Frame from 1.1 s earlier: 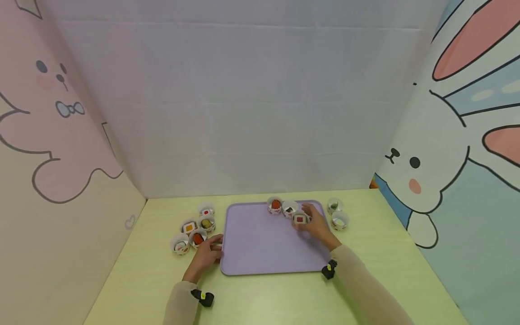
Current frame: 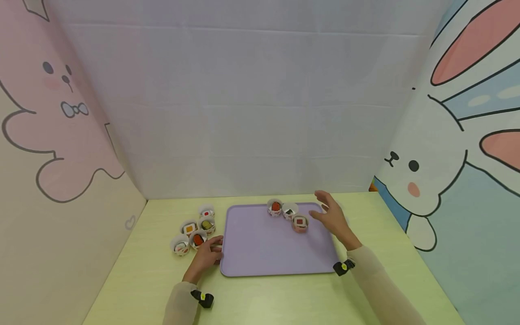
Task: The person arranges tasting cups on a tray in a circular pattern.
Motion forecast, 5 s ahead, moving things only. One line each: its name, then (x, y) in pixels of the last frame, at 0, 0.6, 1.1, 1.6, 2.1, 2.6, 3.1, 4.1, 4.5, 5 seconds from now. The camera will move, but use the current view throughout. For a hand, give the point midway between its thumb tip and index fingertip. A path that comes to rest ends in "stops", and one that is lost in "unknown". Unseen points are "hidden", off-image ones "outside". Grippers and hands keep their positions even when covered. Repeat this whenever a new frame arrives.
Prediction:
right hand: (311, 202) (328, 202) (340, 208) (346, 212) (347, 216) (345, 218) (340, 219) (337, 221) (340, 221) (342, 218)

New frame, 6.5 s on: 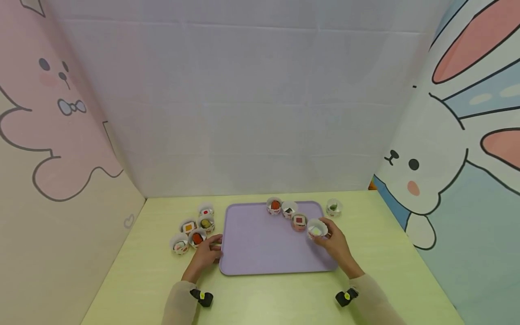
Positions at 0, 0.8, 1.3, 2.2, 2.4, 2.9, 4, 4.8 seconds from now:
small white cup with pale green food: (318, 229) (306, 235) (302, 235) stops
right hand: (315, 229) (304, 235) (301, 236) (300, 235) (301, 236) (303, 231) (322, 203) (339, 193)

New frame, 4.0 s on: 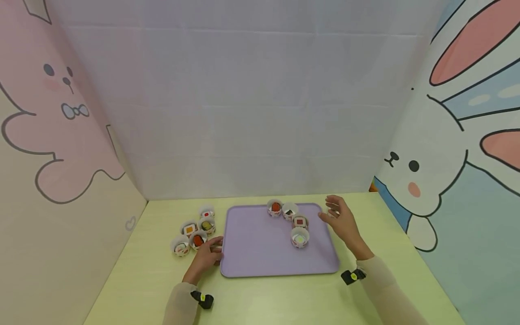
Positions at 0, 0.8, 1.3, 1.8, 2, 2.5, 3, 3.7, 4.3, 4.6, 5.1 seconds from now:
right hand: (322, 205) (339, 195) (343, 197) (341, 202) (338, 205) (335, 206) (333, 207) (338, 203) (339, 201) (335, 203) (326, 211)

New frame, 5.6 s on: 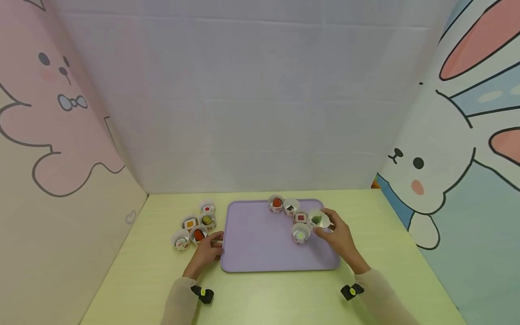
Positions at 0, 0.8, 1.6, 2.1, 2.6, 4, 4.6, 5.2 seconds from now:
small white cup with dark green food: (319, 220) (301, 239) (295, 250) (292, 251) (290, 247) stops
right hand: (316, 220) (297, 239) (291, 250) (292, 253) (292, 251) (316, 232) (327, 229) (333, 228)

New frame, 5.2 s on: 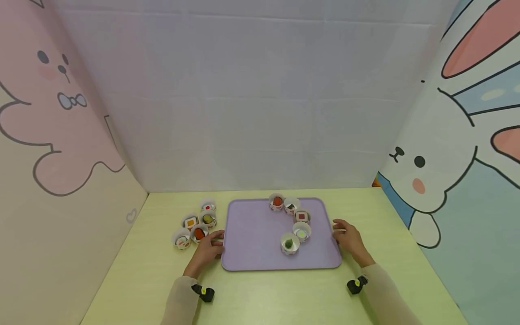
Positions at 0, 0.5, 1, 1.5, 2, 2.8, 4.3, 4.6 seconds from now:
left hand: (224, 240) (223, 240) (223, 241) (223, 235) (206, 231) (180, 230) (181, 239) (180, 239)

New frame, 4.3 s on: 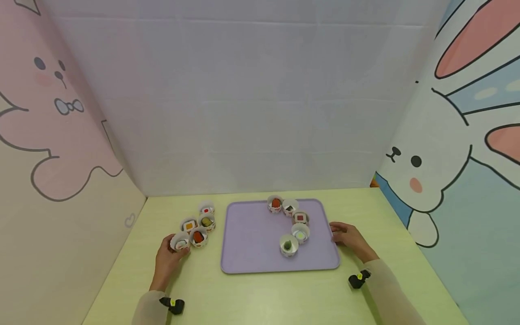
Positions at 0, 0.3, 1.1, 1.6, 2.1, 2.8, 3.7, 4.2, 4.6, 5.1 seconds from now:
small white cup with pink and white food: (180, 242) (180, 243) (188, 231) (216, 229) (240, 233) (263, 244) (270, 246) stops
left hand: (180, 242) (179, 242) (189, 228) (218, 228) (242, 232) (265, 244) (269, 244) (259, 233) (243, 228) (210, 225)

